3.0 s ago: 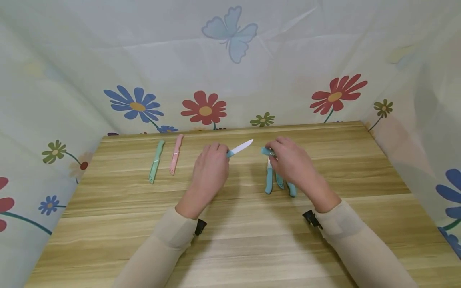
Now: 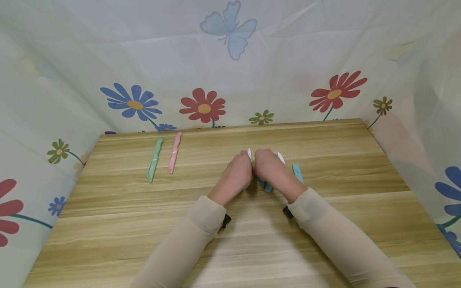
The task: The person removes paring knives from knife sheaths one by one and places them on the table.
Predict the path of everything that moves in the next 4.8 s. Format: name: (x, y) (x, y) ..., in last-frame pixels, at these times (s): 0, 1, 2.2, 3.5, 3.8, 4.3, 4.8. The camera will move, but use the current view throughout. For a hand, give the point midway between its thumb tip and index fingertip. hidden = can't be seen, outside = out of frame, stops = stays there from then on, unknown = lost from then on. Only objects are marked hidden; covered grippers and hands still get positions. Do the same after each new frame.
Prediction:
blue knife sheath: (260, 179) (261, 177) hidden hidden hidden (261, 169) (261, 169)
left hand: (243, 164) (246, 163) (221, 155) (176, 138) (175, 136) (175, 137) (176, 143)
right hand: (254, 167) (255, 160) (238, 163) (220, 166) (219, 167) (217, 168) (213, 167)

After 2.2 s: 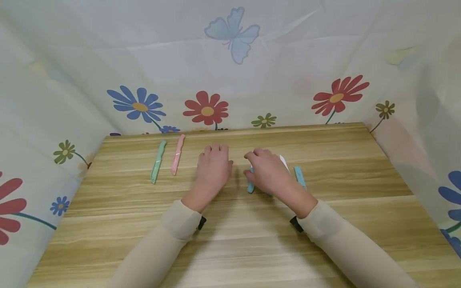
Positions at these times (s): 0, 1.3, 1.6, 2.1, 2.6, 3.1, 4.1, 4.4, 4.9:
pink-handled paring knife: (180, 144) hidden hidden hidden hidden (186, 153) (188, 152) (190, 152) (193, 148)
pink knife sheath: (175, 164) hidden hidden hidden (181, 169) (191, 165) (195, 161) (196, 161) (203, 157)
left hand: (224, 157) (179, 139) (179, 137) (178, 139) (180, 144) (181, 148) (179, 148) (178, 147) (185, 145)
right hand: (241, 164) (222, 167) (221, 168) (219, 169) (215, 168) (205, 166) (196, 165) (197, 165) (203, 161)

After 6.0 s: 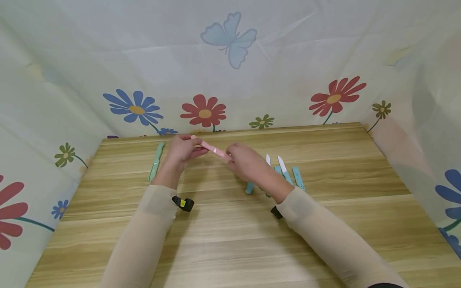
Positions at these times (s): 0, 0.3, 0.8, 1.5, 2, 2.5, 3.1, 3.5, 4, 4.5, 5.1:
pink-handled paring knife: (206, 145) (211, 146) (222, 149) (232, 150) (233, 153) (233, 154) (232, 153) (233, 153) (236, 153) (241, 154) (241, 155)
pink knife sheath: (223, 155) (229, 153) (241, 153) (252, 151) stops
left hand: (194, 137) (199, 139) (210, 143) (220, 146) (222, 149) (222, 151) (216, 146) (217, 141) (234, 152) stops
right hand: (224, 158) (231, 158) (243, 156) (254, 153) stops

